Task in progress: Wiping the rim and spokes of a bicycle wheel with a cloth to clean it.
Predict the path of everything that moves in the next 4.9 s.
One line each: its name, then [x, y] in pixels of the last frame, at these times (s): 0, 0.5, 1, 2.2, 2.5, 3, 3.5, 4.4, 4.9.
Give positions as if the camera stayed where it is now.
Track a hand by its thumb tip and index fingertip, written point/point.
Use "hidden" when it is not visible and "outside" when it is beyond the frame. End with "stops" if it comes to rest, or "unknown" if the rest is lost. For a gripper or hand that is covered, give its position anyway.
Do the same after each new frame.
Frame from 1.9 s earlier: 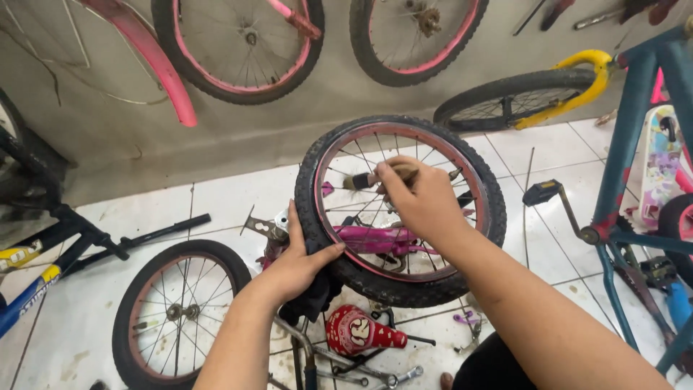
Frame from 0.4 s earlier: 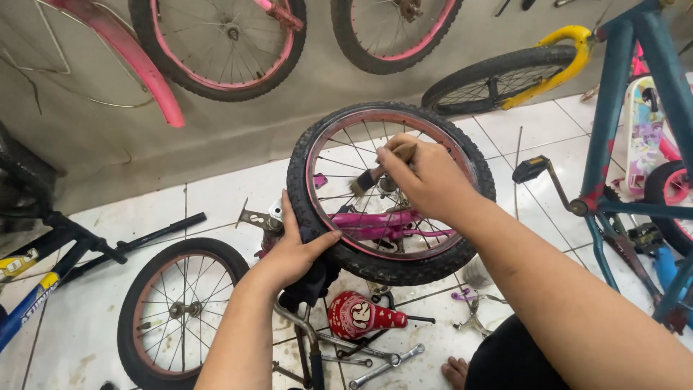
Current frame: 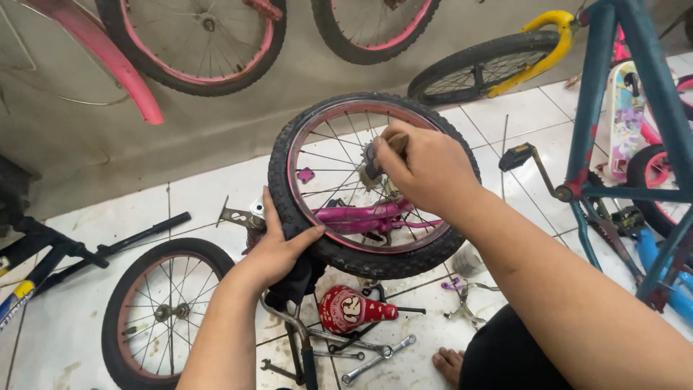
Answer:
wooden-handled paintbrush: [383, 155] [368, 199] [374, 210] [429, 168] [435, 174] [423, 189] [431, 182] [422, 183] [424, 187]
right hand: [378, 145]/[383, 152] [365, 216]/[365, 206] [374, 221]/[373, 209] [431, 161]/[422, 169] [443, 170]/[435, 167] [425, 198]/[410, 186] [432, 190]/[422, 182] [426, 188]/[416, 185] [425, 197]/[411, 190]

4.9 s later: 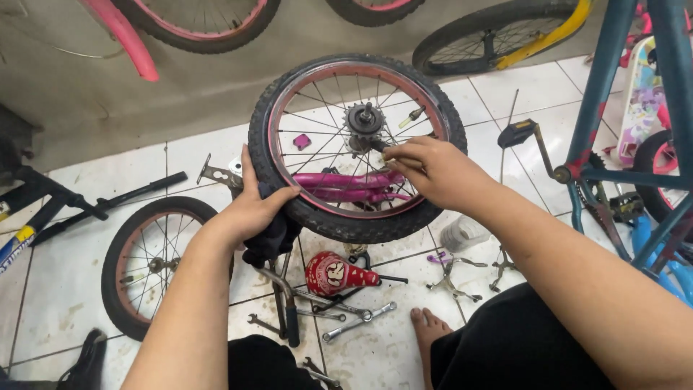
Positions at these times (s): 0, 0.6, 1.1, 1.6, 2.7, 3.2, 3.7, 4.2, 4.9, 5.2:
wooden-handled paintbrush: [396, 155] [396, 161] [426, 147] [522, 162] [467, 196] hidden hidden hidden hidden hidden
dark navy cloth: [271, 238] [269, 242] [262, 244] [245, 242] [235, 237] [277, 224] [311, 190] [353, 169] [413, 95] [396, 98]
pink-rimmed bicycle wheel with sprocket: [358, 148] [359, 153] [350, 153] [335, 145] [309, 140] [390, 139] [350, 144] [350, 144] [341, 153] [342, 157]
left hand: [296, 184]/[244, 148] [292, 186]/[245, 149] [291, 190]/[242, 153] [275, 190]/[223, 153] [268, 192]/[233, 161] [285, 184]/[286, 170] [299, 177]/[279, 113] [307, 179]/[300, 159] [292, 192]/[249, 162] [290, 197]/[249, 167]
right hand: [396, 165]/[383, 158] [395, 171]/[388, 163] [432, 142]/[424, 146] [538, 141]/[528, 153] [466, 204]/[464, 201] [495, 160]/[496, 158] [334, 167]/[327, 177] [368, 119]/[338, 128] [510, 41]/[434, 30] [366, 139]/[370, 134]

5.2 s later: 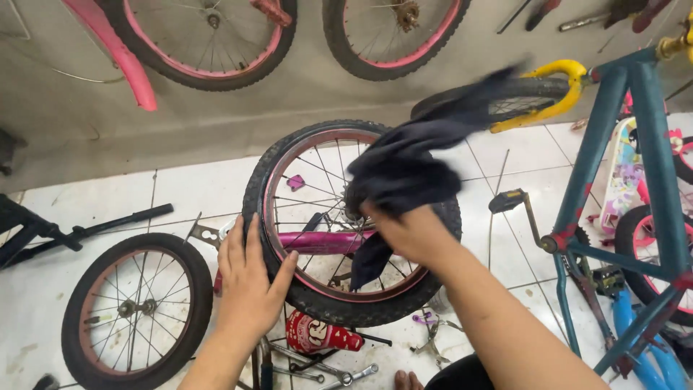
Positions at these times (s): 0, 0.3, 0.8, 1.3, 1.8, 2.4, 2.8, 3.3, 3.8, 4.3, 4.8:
dark navy cloth: [409, 168] [337, 213] [338, 211] [362, 183] [366, 207] [382, 202] [411, 199] [372, 222] [376, 230] stops
left hand: [294, 255]/[254, 218] [295, 257]/[257, 217] [298, 256]/[259, 216] [290, 257]/[254, 227] [280, 260]/[234, 245] stops
right hand: [377, 207]/[380, 197] [356, 217]/[343, 203] [351, 191]/[352, 180] [411, 156]/[410, 147] [353, 203]/[358, 176] [395, 187]/[397, 172] [426, 178]/[438, 166] [359, 212]/[370, 186] [376, 207]/[381, 197] [373, 205]/[366, 188] [370, 198]/[371, 190]

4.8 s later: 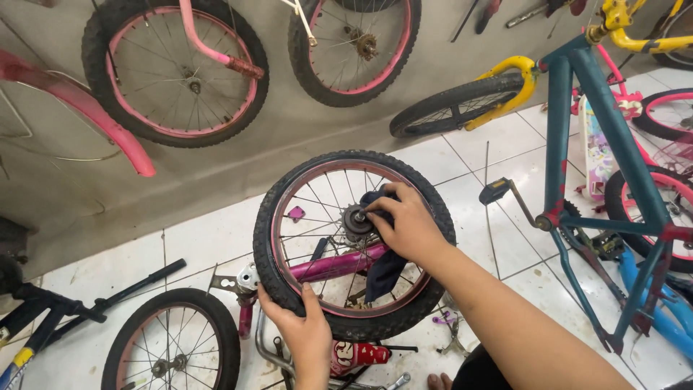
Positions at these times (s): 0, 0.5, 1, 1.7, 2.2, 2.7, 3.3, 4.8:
dark navy cloth: [386, 247] [391, 235] [399, 224] [388, 256] [387, 253] [392, 254] [397, 255] [399, 245]
right hand: [373, 220]/[373, 213] [382, 210]/[380, 207] [435, 179]/[423, 178] [373, 222]/[369, 213] [376, 220]/[371, 201] [376, 224]/[365, 191] [371, 227]/[372, 194] [400, 198]/[406, 176]

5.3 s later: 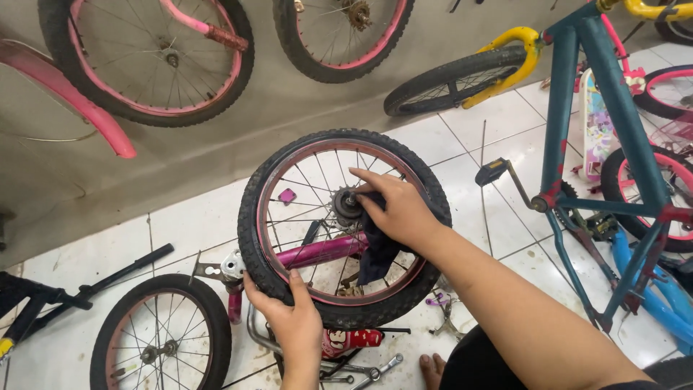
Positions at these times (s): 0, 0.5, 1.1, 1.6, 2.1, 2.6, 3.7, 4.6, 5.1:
dark navy cloth: [382, 238] [382, 241] [388, 234] [379, 237] [377, 239] [381, 242] [409, 229] [377, 246] [380, 236]
right hand: [366, 203]/[352, 170] [365, 212]/[354, 187] [383, 193]/[375, 172] [363, 197]/[341, 167] [366, 198]/[344, 172] [372, 215]/[354, 178] [345, 212]/[332, 191] [370, 217]/[356, 205] [376, 196]/[370, 180]

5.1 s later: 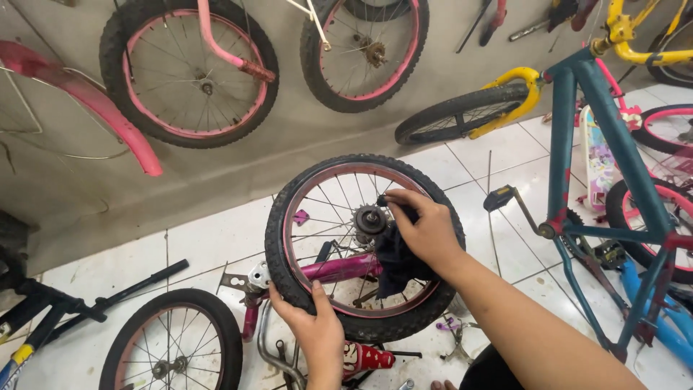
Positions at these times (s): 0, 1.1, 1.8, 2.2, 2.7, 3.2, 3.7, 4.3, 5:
dark navy cloth: [398, 249] [399, 247] [416, 220] [422, 202] [371, 235] [373, 240] [375, 240] [382, 232] [375, 234]
right hand: [395, 211]/[389, 195] [400, 209]/[392, 201] [422, 202]/[422, 192] [442, 184]/[419, 173] [357, 234]/[360, 201] [359, 231]/[354, 203] [358, 225]/[358, 210] [380, 207]/[372, 195] [352, 238]/[366, 193]

